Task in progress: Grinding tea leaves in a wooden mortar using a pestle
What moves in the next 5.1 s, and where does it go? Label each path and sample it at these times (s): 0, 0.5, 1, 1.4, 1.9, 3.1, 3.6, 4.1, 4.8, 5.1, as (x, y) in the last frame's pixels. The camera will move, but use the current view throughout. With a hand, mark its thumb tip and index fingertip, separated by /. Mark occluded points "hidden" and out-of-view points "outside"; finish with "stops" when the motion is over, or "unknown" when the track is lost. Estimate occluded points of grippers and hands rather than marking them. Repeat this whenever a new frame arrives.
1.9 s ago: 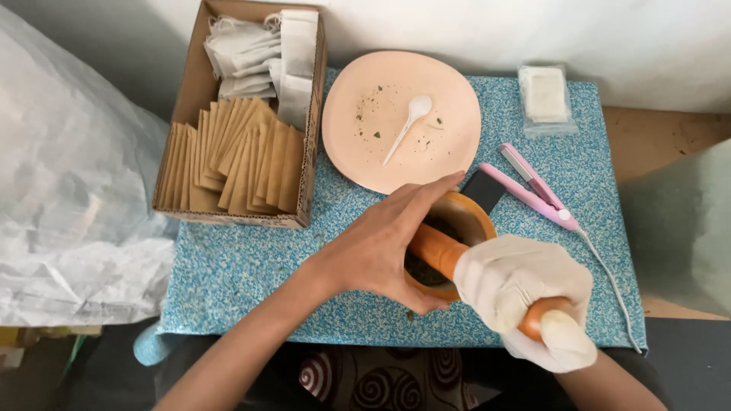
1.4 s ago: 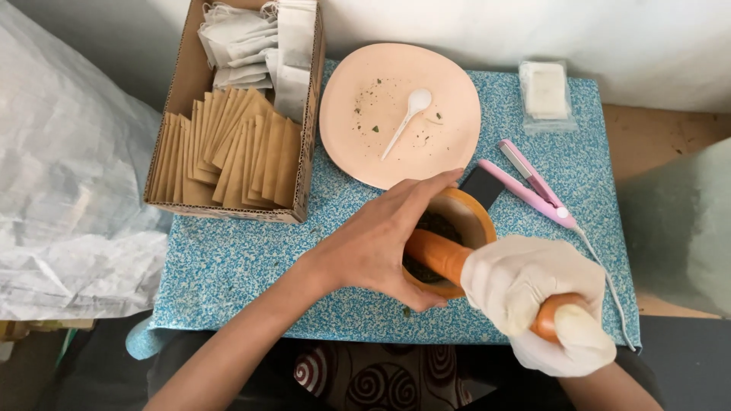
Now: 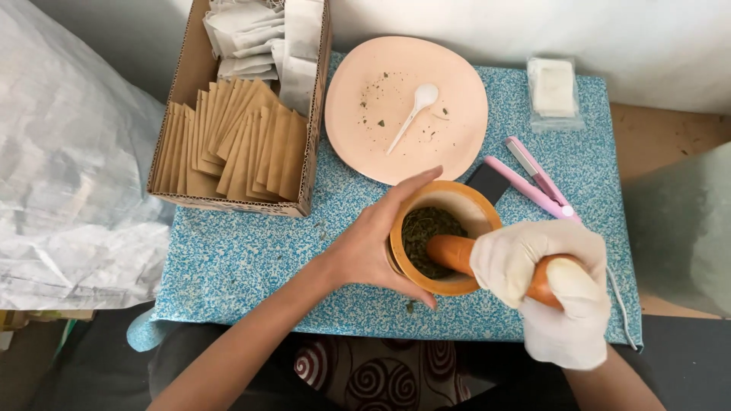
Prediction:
wooden pestle: (497, 265) (497, 266) (496, 259) (485, 255) (490, 253) (509, 277) (499, 268) (491, 264) (478, 257) (481, 261)
left hand: (428, 307)/(433, 173) (426, 301)/(431, 192) stops
right hand: (552, 268)/(515, 302) (571, 273)/(520, 305) (576, 255)/(530, 284) (566, 257)/(520, 286) (561, 277)/(516, 299) (531, 312)/(512, 326) (555, 276)/(504, 295) (572, 251)/(522, 282) (556, 268)/(502, 286) (562, 274)/(506, 295)

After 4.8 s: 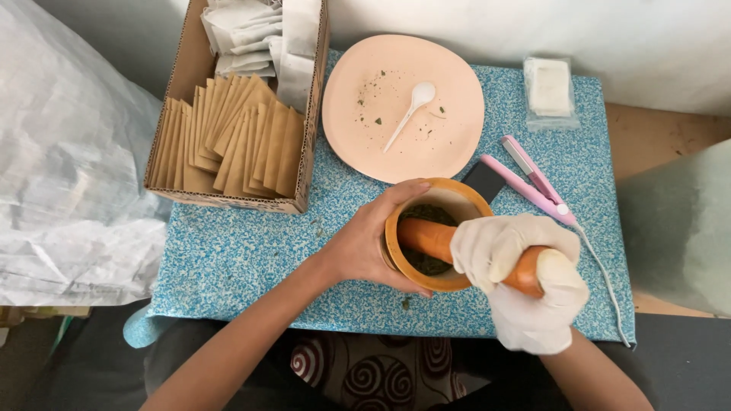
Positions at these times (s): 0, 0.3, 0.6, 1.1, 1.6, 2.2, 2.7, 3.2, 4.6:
wooden pestle: (471, 251) (473, 255) (472, 256) (473, 253) (477, 249) (481, 263) (479, 273) (475, 263) (480, 269)
right hand: (545, 260)/(494, 280) (551, 266)/(497, 288) (533, 271)/(489, 302) (542, 273)/(491, 288) (548, 263)/(493, 285) (553, 281)/(496, 294) (555, 290)/(484, 297) (545, 271)/(481, 281) (568, 297)/(503, 303)

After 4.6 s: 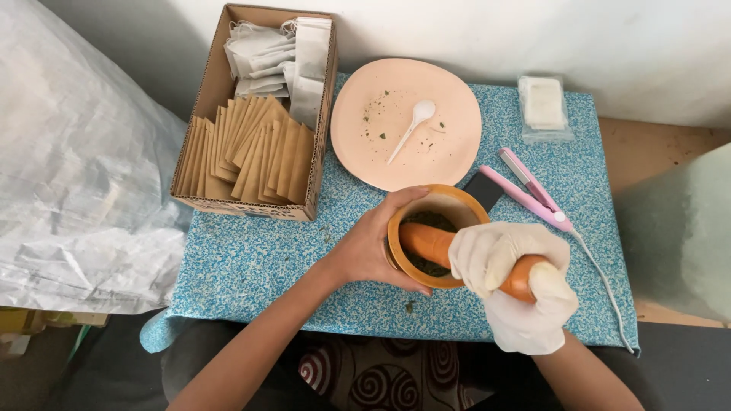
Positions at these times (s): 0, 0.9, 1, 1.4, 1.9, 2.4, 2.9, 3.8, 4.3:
wooden pestle: (467, 256) (474, 246) (481, 255) (474, 255) (487, 242) (490, 226) (483, 240) (455, 271) (450, 207)
right hand: (539, 273)/(491, 289) (529, 293)/(471, 290) (524, 303)/(483, 302) (495, 280)/(470, 299) (536, 218)/(499, 242) (559, 168)/(526, 200) (575, 210)/(531, 231) (482, 339)/(445, 315) (444, 133)/(428, 197)

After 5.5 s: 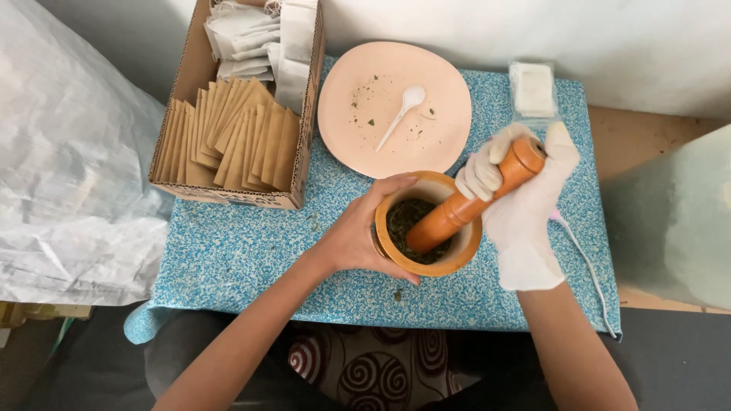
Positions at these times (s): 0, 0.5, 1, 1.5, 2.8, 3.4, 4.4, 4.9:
wooden pestle: (473, 199) (472, 251) (451, 258) (430, 246) (478, 224) (455, 255) (443, 189) (477, 204)
right hand: (565, 127)/(497, 156) (586, 256)/(495, 253) (528, 301)/(458, 289) (454, 255)/(416, 272) (580, 184)/(518, 206) (539, 291)/(477, 289) (470, 105)/(428, 156) (573, 132)/(505, 164)

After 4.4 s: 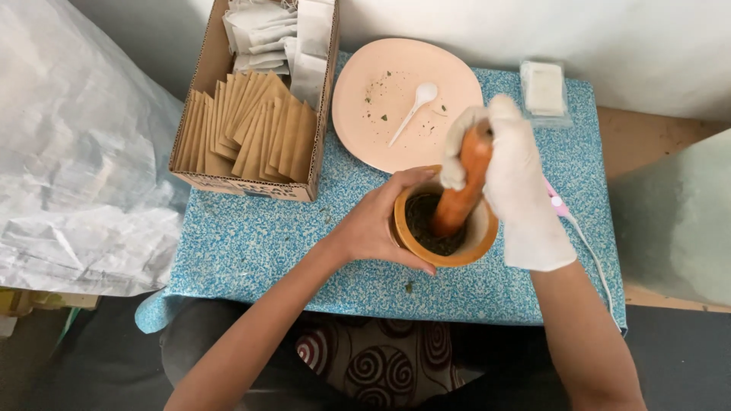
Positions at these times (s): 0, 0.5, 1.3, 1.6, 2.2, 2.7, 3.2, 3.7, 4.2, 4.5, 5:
wooden pestle: (463, 183) (494, 199) (498, 226) (490, 239) (470, 256) (479, 229) (477, 229) (497, 212) (482, 222) (482, 226) (499, 204)
right hand: (493, 102)/(449, 150) (590, 129)/(523, 160) (596, 203)/(545, 230) (587, 247)/(533, 257) (511, 325)/(468, 301) (532, 242)/(474, 242) (505, 231)/(469, 236) (571, 195)/(524, 204) (529, 219)/(479, 225) (525, 225)/(473, 224) (598, 167)/(536, 187)

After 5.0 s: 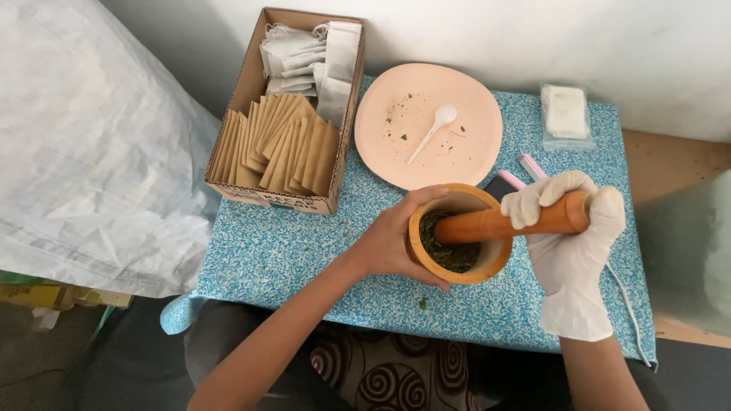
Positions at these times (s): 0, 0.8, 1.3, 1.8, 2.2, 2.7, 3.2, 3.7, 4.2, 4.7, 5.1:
wooden pestle: (509, 221) (509, 223) (503, 223) (510, 241) (500, 231) (497, 249) (507, 250) (503, 269) (485, 256) (480, 252) (495, 255)
right hand: (606, 187)/(546, 206) (604, 190)/(547, 211) (592, 170)/(547, 199) (611, 236)/(516, 232) (614, 259)/(517, 225) (558, 252)/(490, 242) (539, 248)/(550, 227) (551, 332)/(548, 357) (518, 274)/(526, 321) (532, 266)/(522, 316) (588, 304)/(546, 323)

